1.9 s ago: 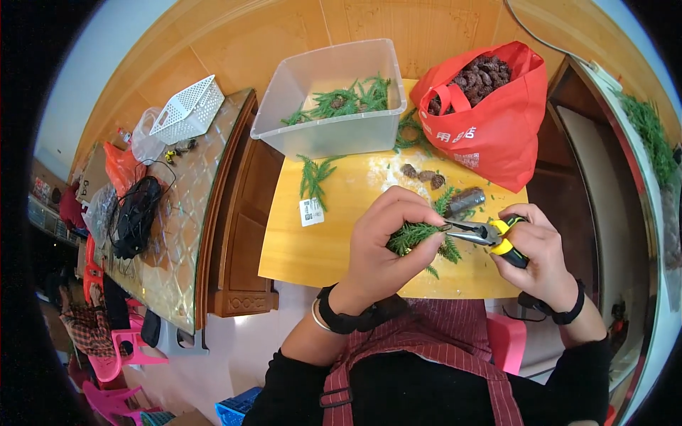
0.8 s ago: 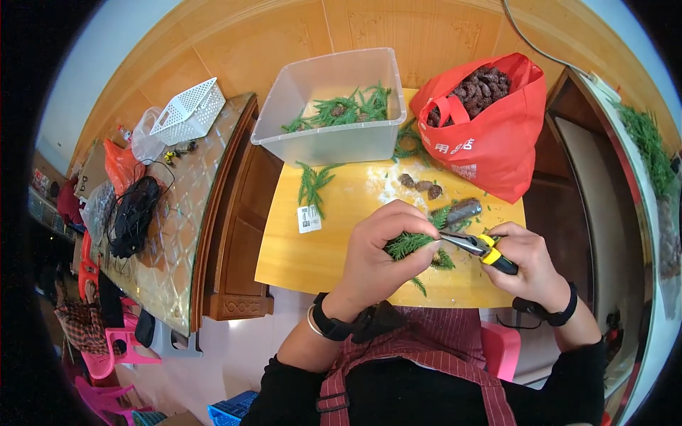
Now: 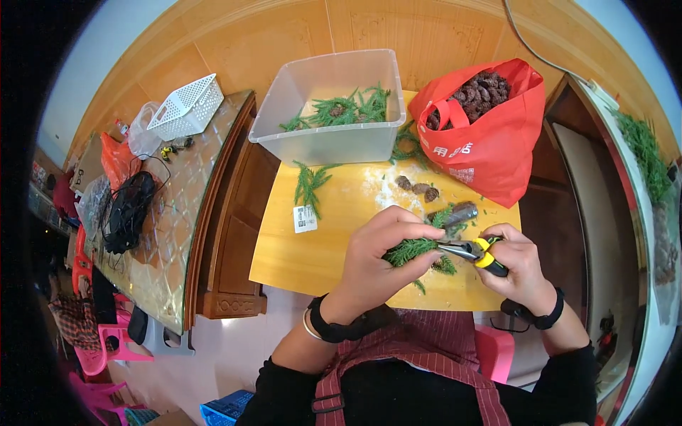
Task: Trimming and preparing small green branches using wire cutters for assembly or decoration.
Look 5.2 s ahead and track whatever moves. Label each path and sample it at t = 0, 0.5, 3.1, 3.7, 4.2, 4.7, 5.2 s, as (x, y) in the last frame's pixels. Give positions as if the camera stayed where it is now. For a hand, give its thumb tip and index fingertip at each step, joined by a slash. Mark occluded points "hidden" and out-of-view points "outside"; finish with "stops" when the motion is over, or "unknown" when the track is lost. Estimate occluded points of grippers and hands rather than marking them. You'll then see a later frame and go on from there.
yellow and black pliers: (476, 252) (500, 227) (485, 232) stops
green fir sprig: (417, 249) (405, 219) hidden hidden hidden hidden hidden
black smartphone: (607, 325) (607, 325) (605, 349) (617, 320) (612, 274) (611, 277) (608, 297)
left hand: (428, 255)/(436, 234) (410, 217)/(414, 183) (93, 353)/(96, 333) (94, 320)/(96, 304) (101, 320)/(102, 304) (112, 307)/(111, 294) (287, 241)/(276, 217)
right hand: (479, 267)/(488, 261) (502, 253)/(498, 258) (589, 356)/(600, 362) (600, 334)/(619, 327) (589, 301)/(614, 285) (590, 301)/(614, 287) (598, 308)/(611, 307)

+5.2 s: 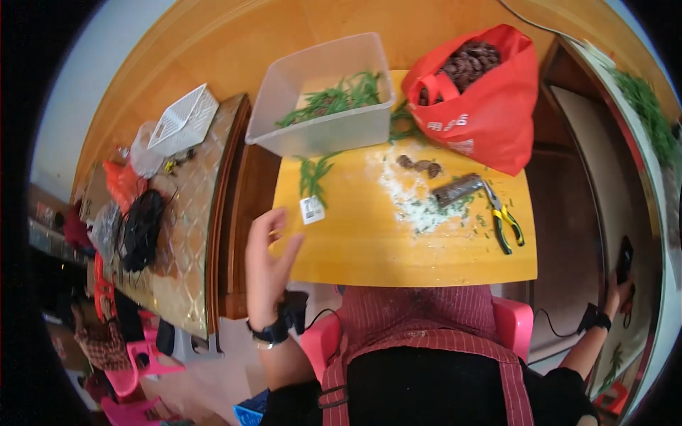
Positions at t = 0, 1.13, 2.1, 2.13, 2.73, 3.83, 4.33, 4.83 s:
green fir sprig: (314, 177) (314, 177) (338, 179) (339, 178) (367, 183) (367, 205) (380, 205) (385, 199)
clear plastic bin of greenery: (323, 99) (310, 101) (223, 164) (225, 164) (239, 168) (233, 159) stops
left hand: (294, 235)/(281, 213) (303, 131)/(294, 123) (221, 216)/(210, 211) (222, 216)/(211, 210) (220, 225)/(212, 223) (345, 229)/(327, 188) (352, 202)/(360, 198) (365, 190)/(363, 179)
right hand: (616, 273)/(629, 272) (387, 160)/(391, 140) (343, 188)/(346, 181) (346, 186)/(351, 179) (380, 188)/(372, 165) (378, 206)/(362, 182) (395, 199)/(382, 177) (408, 202)/(398, 179)

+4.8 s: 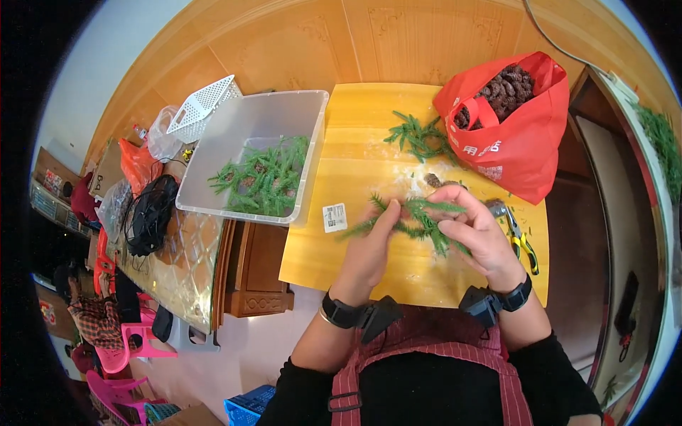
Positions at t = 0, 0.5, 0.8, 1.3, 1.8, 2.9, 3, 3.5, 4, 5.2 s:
yellow and black pliers: (516, 233) (516, 233) (516, 233) (518, 238) (543, 239) (475, 260) (474, 261) (476, 257) (474, 263) (470, 264)
green fir sprig: (419, 219) (435, 218) (444, 224) (428, 229) (434, 233) (443, 233) (442, 233) (448, 242) (444, 239) (438, 241)
left hand: (398, 207)/(395, 195) (433, 238)/(426, 208) (442, 242)/(440, 208) (421, 247)/(422, 213) (420, 249)/(437, 224) (433, 258)/(451, 255) (432, 257)/(452, 255) (439, 261)/(440, 243) (435, 263)/(453, 256) (427, 270)/(435, 268)
right hand: (442, 226)/(433, 200) (457, 211)/(449, 202) (471, 227)/(463, 217) (517, 263)/(530, 228) (538, 268)/(538, 271) (477, 290)/(480, 287) (476, 288)/(478, 283) (474, 283)/(486, 281) (474, 287)/(473, 279) (486, 283)/(491, 268)

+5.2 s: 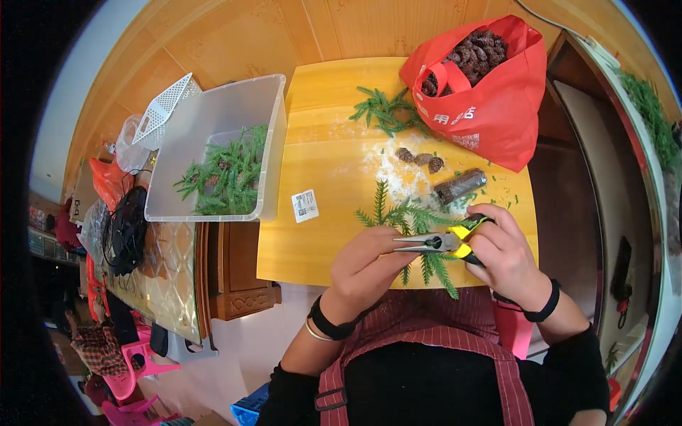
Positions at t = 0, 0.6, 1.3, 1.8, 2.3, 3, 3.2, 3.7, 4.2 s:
yellow and black pliers: (452, 243) (451, 247) (445, 240) (447, 243) (448, 242) (442, 237) (455, 223) (509, 192) (506, 198)
green fir sprig: (410, 225) (410, 228) (420, 237) (416, 231) (413, 226) (417, 233) (410, 233) (397, 211) (428, 220)
left hand: (403, 255)/(412, 252) (403, 256)/(405, 254) (408, 248)/(412, 242) (400, 252)/(409, 246) (403, 251)/(409, 248) (408, 249)/(412, 243) (396, 243)/(397, 236) (393, 230)/(385, 204) (414, 243)/(408, 225)
right hand: (471, 261)/(475, 246) (482, 261)/(482, 247) (467, 263)/(470, 249) (468, 262)/(467, 248) (472, 265)/(470, 244) (463, 261)/(467, 249) (466, 248)/(474, 241) (513, 215)/(522, 207) (464, 242)/(473, 192)

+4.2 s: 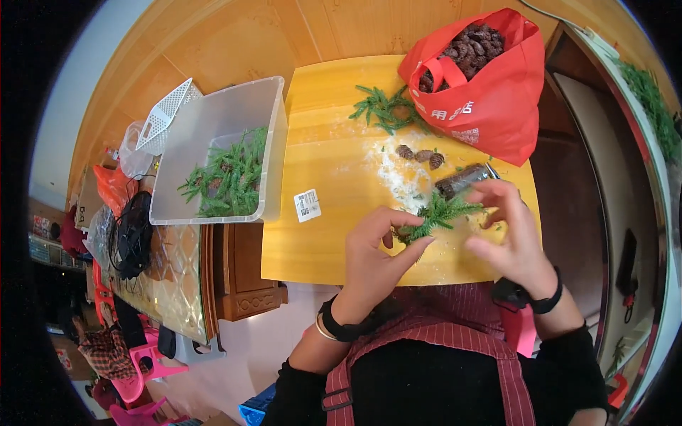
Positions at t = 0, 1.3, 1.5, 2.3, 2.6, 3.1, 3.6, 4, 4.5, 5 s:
yellow and black pliers: (493, 176) (493, 176) (493, 176) (493, 176) (493, 176) (493, 176) (493, 176) (508, 196) (523, 257) (469, 246)
green fir sprig: (434, 216) (436, 220) (436, 219) (457, 249) (461, 257) (457, 250) (462, 244) (453, 244) (441, 234) (434, 231)
left hand: (420, 239)/(413, 221) (428, 229)/(427, 203) (424, 229)/(418, 215) (445, 257)/(452, 211) (446, 265)/(451, 230) (453, 259)/(461, 233) (450, 261)/(461, 257) (446, 266)/(456, 262) (434, 257)/(445, 255) (436, 266)/(441, 267)
right hand: (469, 237)/(478, 188) (447, 230)/(455, 183) (448, 226)/(455, 184) (460, 232)/(451, 194) (458, 237)/(444, 202) (464, 265)/(474, 243) (501, 278)/(505, 226) (513, 227)/(519, 197) (543, 280)/(524, 286) (482, 285)/(500, 271)

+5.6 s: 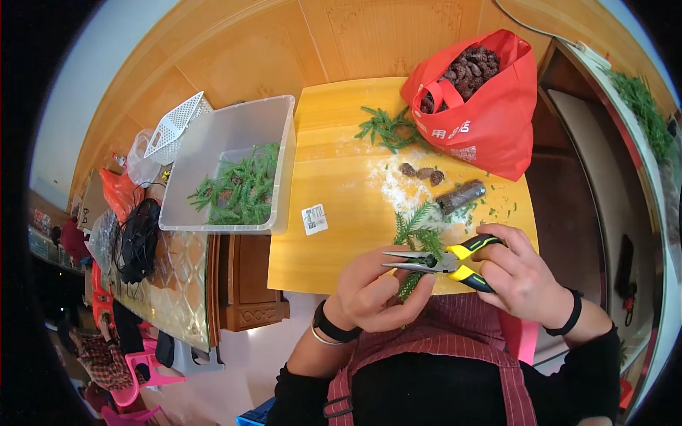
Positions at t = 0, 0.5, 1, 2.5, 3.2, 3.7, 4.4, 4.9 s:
yellow and black pliers: (452, 262) (454, 261) (450, 255) (496, 232) (505, 238) stops
green fir sprig: (419, 243) (423, 242) (419, 241) (415, 229) (382, 209) (391, 204) (414, 228) (414, 226)
left hand: (420, 278)/(391, 296) (416, 277)/(432, 288) (412, 272)/(432, 275) (403, 251)/(409, 240) (381, 217)/(363, 192) (398, 212)/(383, 188) (418, 233)/(407, 206) (419, 237)/(412, 216)
right hand: (483, 290)/(484, 269) (492, 290)/(495, 271) (485, 289)/(485, 264) (514, 265)/(519, 252) outside/(572, 409) (550, 380)/(552, 369) (430, 220)/(425, 185) (426, 222)/(422, 183)

